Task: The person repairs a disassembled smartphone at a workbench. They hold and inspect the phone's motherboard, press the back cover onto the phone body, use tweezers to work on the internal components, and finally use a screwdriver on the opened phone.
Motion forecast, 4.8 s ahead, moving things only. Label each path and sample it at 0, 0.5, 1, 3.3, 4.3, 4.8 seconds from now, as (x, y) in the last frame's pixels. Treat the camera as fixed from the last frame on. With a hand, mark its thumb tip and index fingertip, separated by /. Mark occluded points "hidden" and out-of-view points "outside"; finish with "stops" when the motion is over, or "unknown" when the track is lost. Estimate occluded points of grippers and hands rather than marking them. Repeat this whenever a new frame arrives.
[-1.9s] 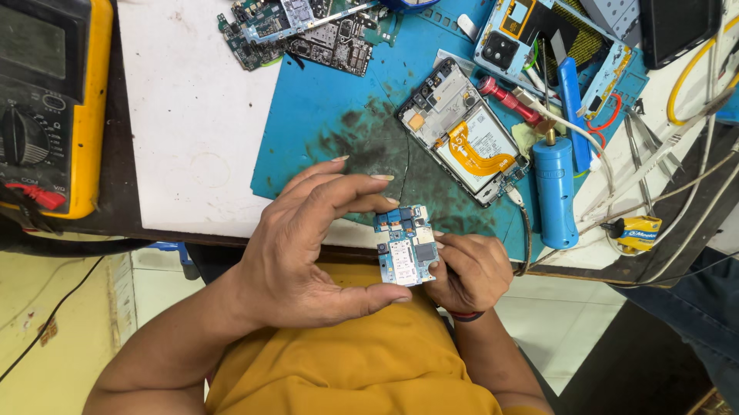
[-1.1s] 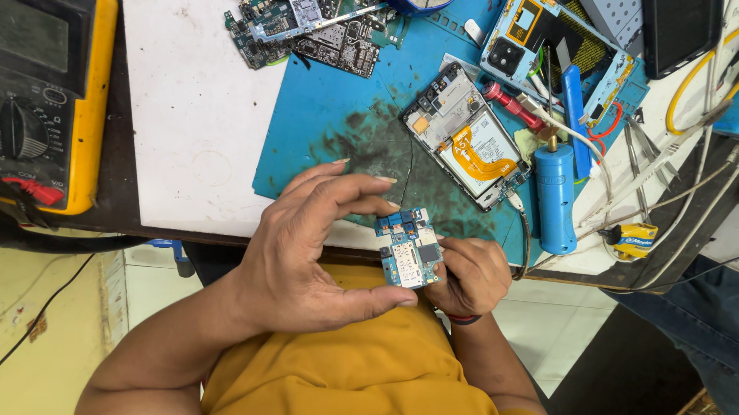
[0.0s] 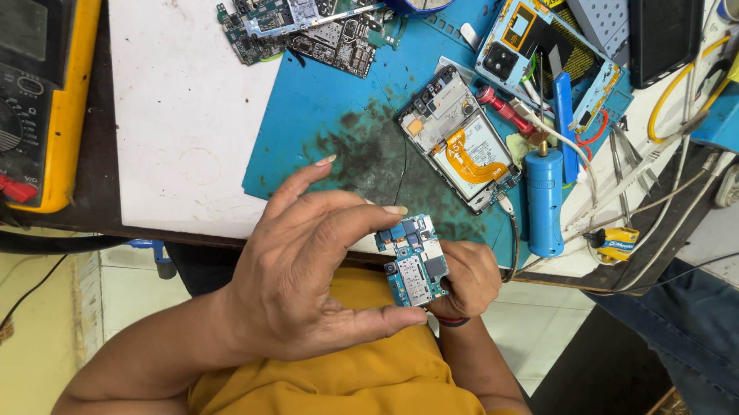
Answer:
small blue phone motherboard: (413, 259) (423, 255) (410, 272) (401, 381) hidden hidden
opened smartphone with black screen and orange flex cable: (458, 139) (458, 139) (458, 139) (458, 139) (457, 146) (457, 154)
left hand: (418, 329)/(390, 213) (430, 301)/(396, 237) (429, 327)/(392, 273) outside/(385, 390) unknown
right hand: (413, 259)/(433, 247) (437, 280)/(438, 251) (417, 295)/(404, 269) (430, 388)/(423, 371) (435, 199)/(512, 153) (436, 200)/(505, 170)

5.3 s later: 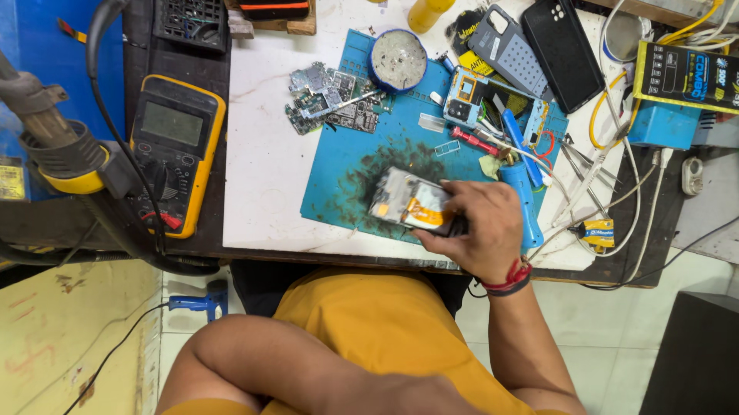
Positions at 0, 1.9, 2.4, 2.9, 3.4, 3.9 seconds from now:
small blue phone motherboard: hidden hidden (376, 200) (380, 198) (379, 198) (403, 228)
right hand: (417, 231)/(451, 206) (512, 406)/(479, 401) (464, 255)/(465, 235) (444, 245)/(452, 226) (432, 238)/(445, 222) (406, 238)/(413, 227)

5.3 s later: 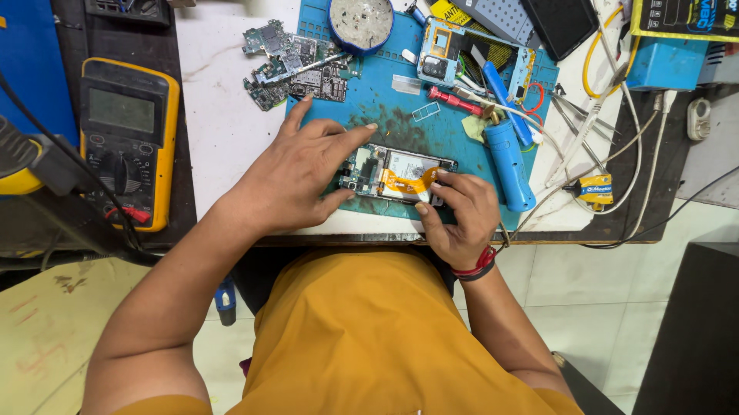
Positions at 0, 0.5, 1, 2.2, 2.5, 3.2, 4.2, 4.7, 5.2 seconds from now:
left hand: (346, 197)/(371, 123) (353, 199)/(377, 122) (354, 196)/(369, 125) (371, 219)/(358, 177) (369, 218)/(356, 178) (371, 215)/(359, 183) (355, 208)/(351, 192) (348, 206)/(349, 194) (348, 206)/(352, 193)
right hand: (418, 201)/(436, 188) (415, 199)/(433, 186) (416, 198)/(433, 186) (371, 175)/(403, 122) (371, 175)/(404, 119) (386, 184)/(407, 139) (365, 230)/(387, 184) (352, 247)/(366, 181) (356, 247)/(387, 185)

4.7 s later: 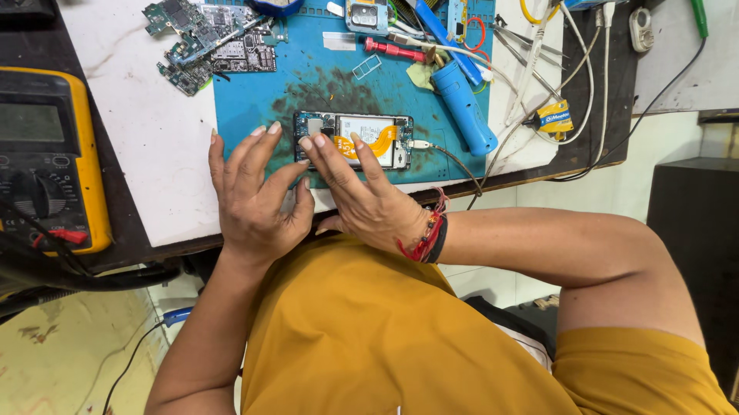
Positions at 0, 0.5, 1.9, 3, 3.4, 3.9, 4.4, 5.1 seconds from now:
opened smartphone with black screen and orange flex cable: (353, 142) (354, 140) (363, 131) (352, 78) stops
left hand: (303, 181)/(300, 168) (303, 180)/(303, 166) (329, 154)/(321, 115) (323, 55)/(318, 59) (325, 57)/(319, 58) (325, 57)/(321, 60) (324, 55)/(316, 60) (323, 53)/(317, 53)
right hand: (318, 223)/(314, 149) (321, 222)/(339, 151) (380, 148)/(377, 124) (382, 91)/(375, 86) (382, 92)/(376, 89) (382, 91)/(376, 88) (380, 89)/(376, 88) (390, 79)/(378, 86)

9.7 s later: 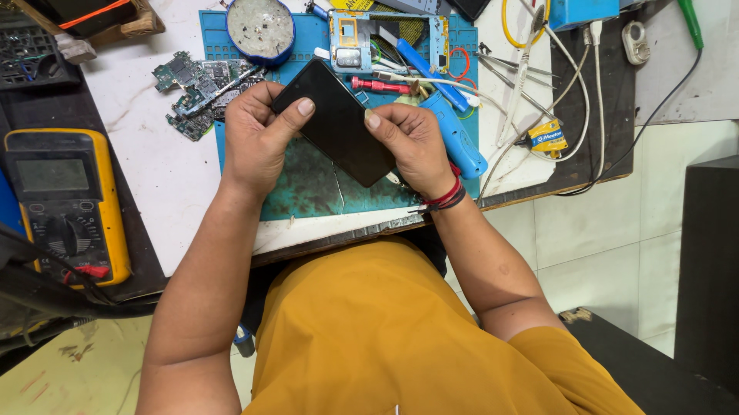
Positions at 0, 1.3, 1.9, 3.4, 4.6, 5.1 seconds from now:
opened smartphone with black screen and orange flex cable: (337, 123) (337, 123) (336, 123) (341, 128) (342, 185) (349, 182)
left hand: (307, 104)/(303, 105) (307, 104)/(303, 106) (306, 104)/(303, 105) (306, 114)/(303, 119) (305, 194)/(314, 185) (304, 188)/(316, 186)
right hand: (371, 119)/(362, 124) (372, 120)/(362, 125) (372, 119)/(362, 124) (370, 142)/(366, 130) (370, 204)/(370, 174) (402, 182)/(379, 159)

